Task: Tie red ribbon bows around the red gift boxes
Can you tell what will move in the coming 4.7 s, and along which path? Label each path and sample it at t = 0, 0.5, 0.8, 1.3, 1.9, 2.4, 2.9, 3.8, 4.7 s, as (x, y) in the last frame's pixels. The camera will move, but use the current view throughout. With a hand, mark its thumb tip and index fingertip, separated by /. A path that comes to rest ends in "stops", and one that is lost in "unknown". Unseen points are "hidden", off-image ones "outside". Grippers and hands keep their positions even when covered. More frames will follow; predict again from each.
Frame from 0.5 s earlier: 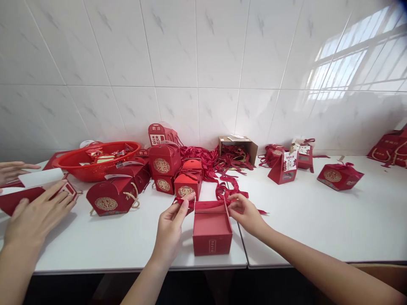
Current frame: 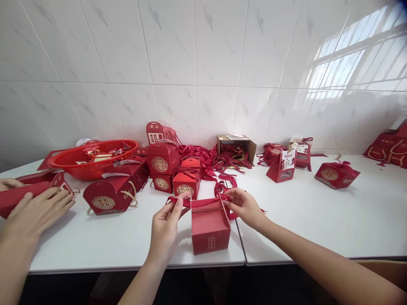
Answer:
red square gift box with flap top: (211, 226) (210, 227) (210, 227) (210, 227) (210, 227) (208, 228) (208, 230) (205, 233) (206, 229)
red satin ribbon: (206, 202) (206, 202) (206, 201) (205, 202) (208, 203) (207, 205) (205, 207) (207, 159) (205, 203)
left hand: (182, 198)/(188, 196) (170, 199)/(174, 192) (171, 199)/(175, 194) (165, 203)/(171, 195) (149, 174)/(156, 170) (183, 140)/(195, 140) (192, 147)/(190, 142) (214, 164)/(195, 156) (152, 202)/(156, 197)
right hand: (224, 203)/(226, 196) (242, 197)/(252, 199) (235, 239)/(230, 235) (245, 192)/(241, 182) (249, 169)/(245, 168) (231, 153)/(228, 156) (241, 147)/(236, 151) (213, 161)/(208, 165) (262, 192)/(269, 204)

